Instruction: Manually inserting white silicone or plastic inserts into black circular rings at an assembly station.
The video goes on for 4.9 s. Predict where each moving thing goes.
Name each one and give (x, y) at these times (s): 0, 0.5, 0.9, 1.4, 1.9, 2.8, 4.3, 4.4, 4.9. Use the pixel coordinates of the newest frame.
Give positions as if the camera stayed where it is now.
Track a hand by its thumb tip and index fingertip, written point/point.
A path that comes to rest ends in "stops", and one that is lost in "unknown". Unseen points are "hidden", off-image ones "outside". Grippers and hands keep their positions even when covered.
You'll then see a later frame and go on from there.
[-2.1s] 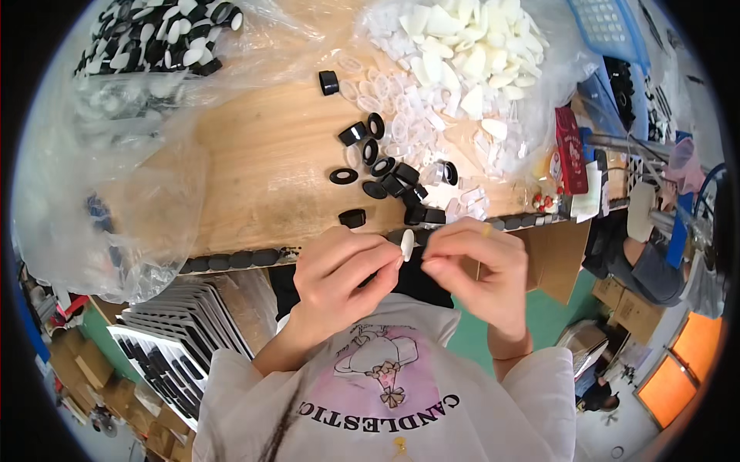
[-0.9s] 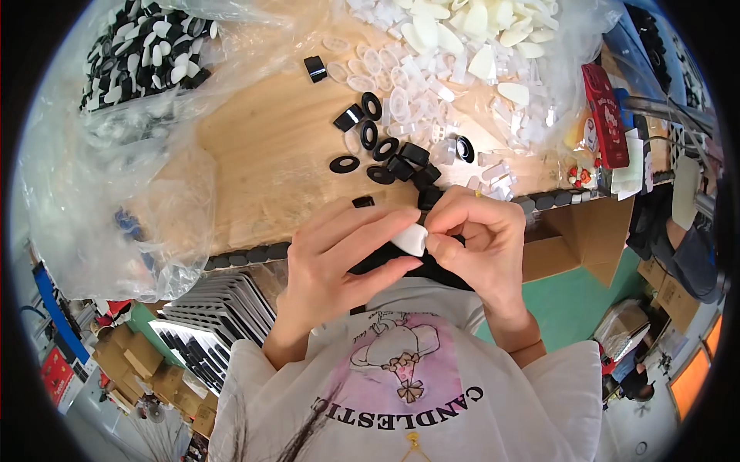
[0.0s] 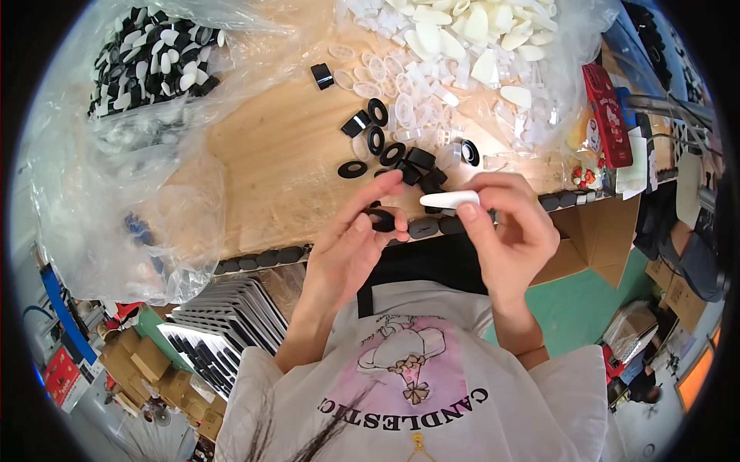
white silicone insert: (449, 200) (395, 265) (390, 264) (405, 254) (396, 274) (394, 261) (419, 273) (419, 274) (395, 247)
black oval ring: (379, 219) (367, 257) (372, 257) (388, 262) (383, 269) (400, 267) (413, 276) (413, 277) (406, 266)
translucent plastic plug: hidden hidden hidden hidden hidden hidden (435, 278) (428, 276) (408, 264)
left hand: (364, 216)/(394, 175) (364, 290)/(358, 237) (380, 289)/(365, 238) (379, 269)/(365, 210) (374, 258)/(366, 246) (369, 238)/(365, 229) (406, 280)/(404, 248) (407, 281)/(404, 249) (397, 272)/(393, 243)
right hand: (462, 206)/(470, 201) (403, 271)/(423, 269) (397, 266)/(412, 268) (398, 275)/(412, 249) (396, 285)/(421, 244) (411, 290)/(425, 240) (429, 285)/(441, 287) (424, 287)/(435, 287) (430, 283)/(436, 254)

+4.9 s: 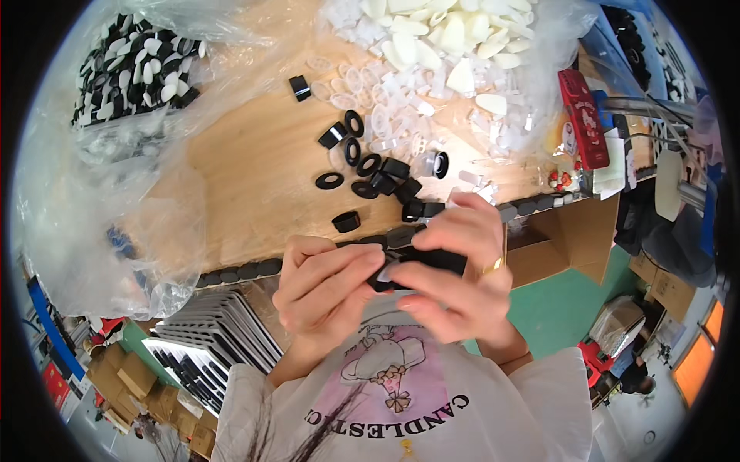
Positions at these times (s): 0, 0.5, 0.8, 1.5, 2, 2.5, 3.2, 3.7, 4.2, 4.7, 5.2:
white silicone insert: (374, 256) (354, 234) (350, 226) (362, 226) (370, 258) (388, 281) (121, 77) hidden hidden hidden hidden
black oval ring: (385, 274) (356, 235) (352, 226) (379, 246) (376, 295) (385, 308) (120, 97) hidden hidden hidden hidden
translucent plastic plug: (387, 273) (356, 234) (352, 226) hidden hidden hidden hidden hidden hidden hidden hidden
black oval ring: (301, 88) (301, 88) (301, 88) (301, 88) (301, 88) (301, 88) (301, 88) (302, 90) (338, 183) (359, 219) (342, 252)
white silicone insert: (491, 104) (491, 104) (491, 104) (491, 104) (491, 104) (491, 104) (491, 104) (491, 104) (489, 104) (440, 191) (367, 264)
left hand: (376, 280)/(372, 253) (353, 246)/(338, 219) (350, 240)/(338, 213) (378, 268)/(367, 236) (351, 289)/(363, 284) (374, 304)/(377, 304) (115, 118)/(106, 104) (299, 103)/(300, 81) (347, 194)/(335, 159) (357, 233)/(343, 197) (337, 270)/(327, 232)
right hand: (409, 290)/(414, 261) (438, 109)/(437, 103) (437, 129)/(440, 121) (404, 267)/(395, 261) (380, 310)/(395, 271) (374, 274)/(397, 222) (467, 183)/(475, 172) (500, 145)/(496, 138) (495, 109)/(510, 110) (460, 190)/(478, 181) (370, 272)/(386, 277)

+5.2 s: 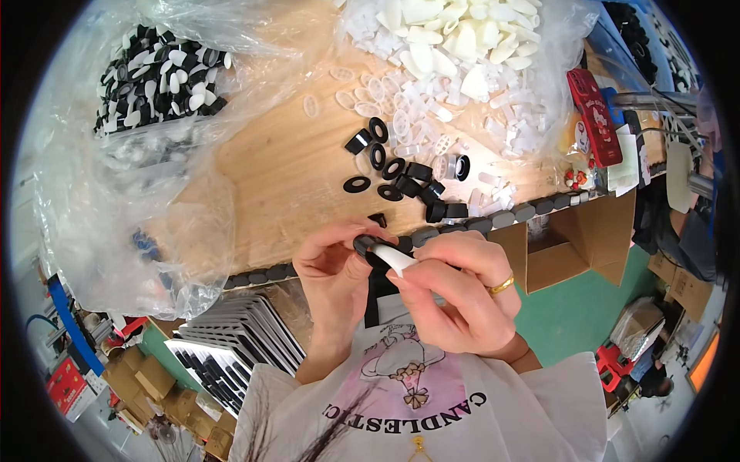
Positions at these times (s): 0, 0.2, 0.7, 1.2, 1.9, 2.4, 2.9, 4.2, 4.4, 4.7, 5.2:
black oval ring: (370, 248) (371, 248) (380, 240) (383, 246) (415, 240) (404, 256) (408, 253) (407, 253) (409, 252) (421, 266) (414, 274)
white silicone insert: (394, 258) (392, 260) (406, 245) (405, 255) (413, 241) (408, 256) (409, 254) (406, 252) (406, 252) (423, 265) (415, 270)
translucent plastic plug: hidden hidden hidden hidden hidden hidden hidden hidden (493, 230) (446, 274) (422, 271)
left hand: (365, 265)/(356, 230) (367, 265)/(357, 234) (382, 261)/(363, 228) (386, 266)/(368, 233) (394, 258)/(374, 203) (388, 253)/(380, 243) (372, 248)/(378, 235) (391, 259)/(381, 235) (388, 246)/(387, 238) (410, 262)/(401, 252) (403, 270)/(398, 257)
right hand: (396, 265)/(412, 268) (395, 270)/(408, 270) (414, 257)/(430, 249) (418, 266)/(429, 263) (413, 266)/(478, 204) (411, 272)/(447, 227) (412, 274)/(460, 223) (503, 131)/(496, 119) (504, 229)/(509, 216) (443, 286)/(455, 297) (437, 282)/(429, 277)

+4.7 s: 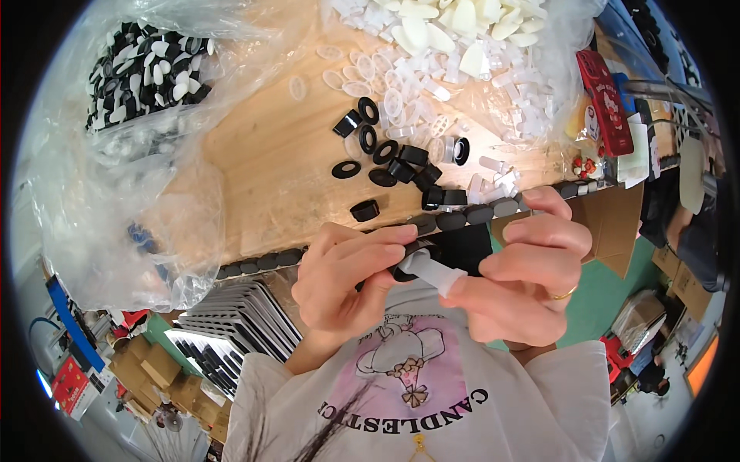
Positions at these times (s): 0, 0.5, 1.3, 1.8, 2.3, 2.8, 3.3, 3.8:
black oval ring: (410, 262) (403, 270) (310, 222) (292, 216) (342, 218) (356, 287) (372, 298) hidden
white silicone insert: (413, 261) (404, 267) (309, 222) (292, 216) (314, 230) (347, 250) (372, 275) hidden
translucent plastic plug: (437, 274) (411, 268) (310, 222) (292, 216) hidden hidden hidden hidden
clear oval cap: (297, 88) (297, 88) (297, 88) (305, 143) (321, 229) hidden hidden hidden
left hand: (399, 257)/(389, 247) (392, 265)/(385, 253) (306, 229)/(291, 210) (288, 227)/(275, 210) (339, 236)/(324, 211) (343, 288)/(339, 285) (354, 296)/(359, 290) (147, 78)/(135, 47)
right hand: (433, 286)/(445, 301) (429, 279)/(418, 276) (321, 89)/(289, 87) (320, 141)/(276, 127) (356, 238)/(347, 227) (365, 291)/(375, 256) (356, 259)/(363, 200) (489, 77)/(489, 57)

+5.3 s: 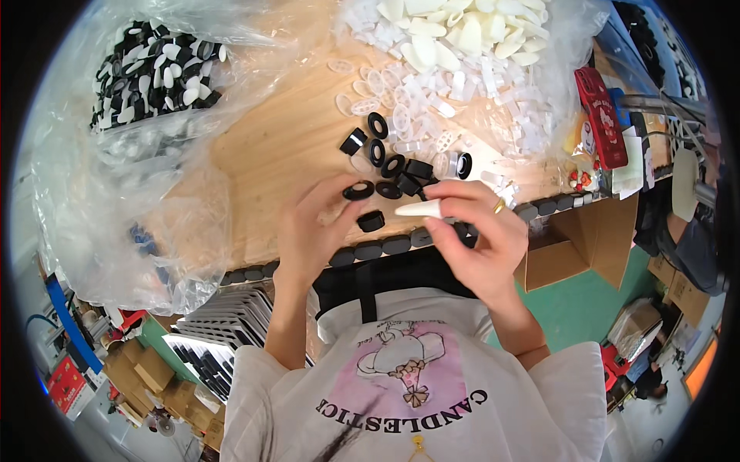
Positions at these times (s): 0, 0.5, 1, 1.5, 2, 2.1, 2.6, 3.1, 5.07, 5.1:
black oval ring: (358, 191) (376, 228) (386, 229) (392, 233) (393, 236) (403, 234) (406, 224) (406, 239) (415, 267) (416, 268)
white silicone insert: (419, 209) (388, 230) (394, 237) (401, 245) (404, 234) (412, 227) (419, 214) (412, 236) (415, 265) (415, 266)
left hand: (358, 206)/(355, 182) (374, 240)/(373, 204) (380, 239)/(375, 217) (383, 248)/(382, 225) (388, 245)/(388, 218) (389, 244)/(390, 212) (395, 239)/(381, 192) (407, 257)/(399, 244) (413, 284)/(407, 252) (414, 284)/(407, 252)
right hand: (431, 219)/(438, 207) (404, 234)/(410, 228) (410, 240)/(412, 238) (418, 247)/(420, 243) (410, 243)/(419, 233) (406, 249)/(413, 227) (409, 242)/(420, 208) (404, 264)/(474, 197) (433, 266)/(438, 257) (431, 265)/(435, 256)

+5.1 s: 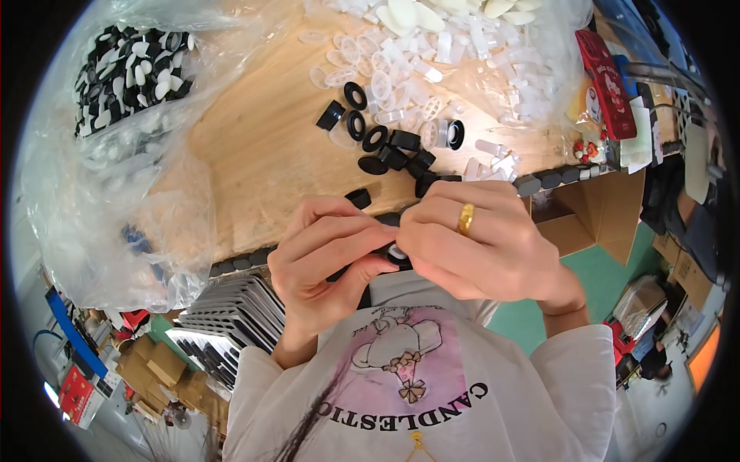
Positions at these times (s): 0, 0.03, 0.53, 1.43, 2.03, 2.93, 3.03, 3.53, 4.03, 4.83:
black oval ring: (395, 253) (396, 254) (396, 226) (397, 261) (409, 270) (419, 277) (419, 278) (424, 266) (422, 263) (418, 271)
white silicone insert: (397, 251) (397, 252) (394, 225) (398, 257) (410, 267) (400, 254) (399, 254) (406, 249) (413, 243) (411, 245)
left hand: (399, 270)/(389, 236) (400, 270)/(389, 235) (391, 244)/(381, 214) (391, 273)/(381, 242) (407, 288)/(393, 258) (403, 289)/(396, 262) (405, 289)/(399, 263) (411, 281)/(412, 254) (404, 277)/(405, 250) (397, 277)/(402, 256)
right hand: (419, 250)/(422, 241) (417, 249)/(419, 240) (430, 172)/(431, 160) (437, 273)/(447, 280) (431, 265)/(444, 285) (426, 280)/(436, 294) (431, 279)/(438, 294) (443, 260)/(443, 267) (450, 266)/(447, 281) (443, 270)/(435, 271)

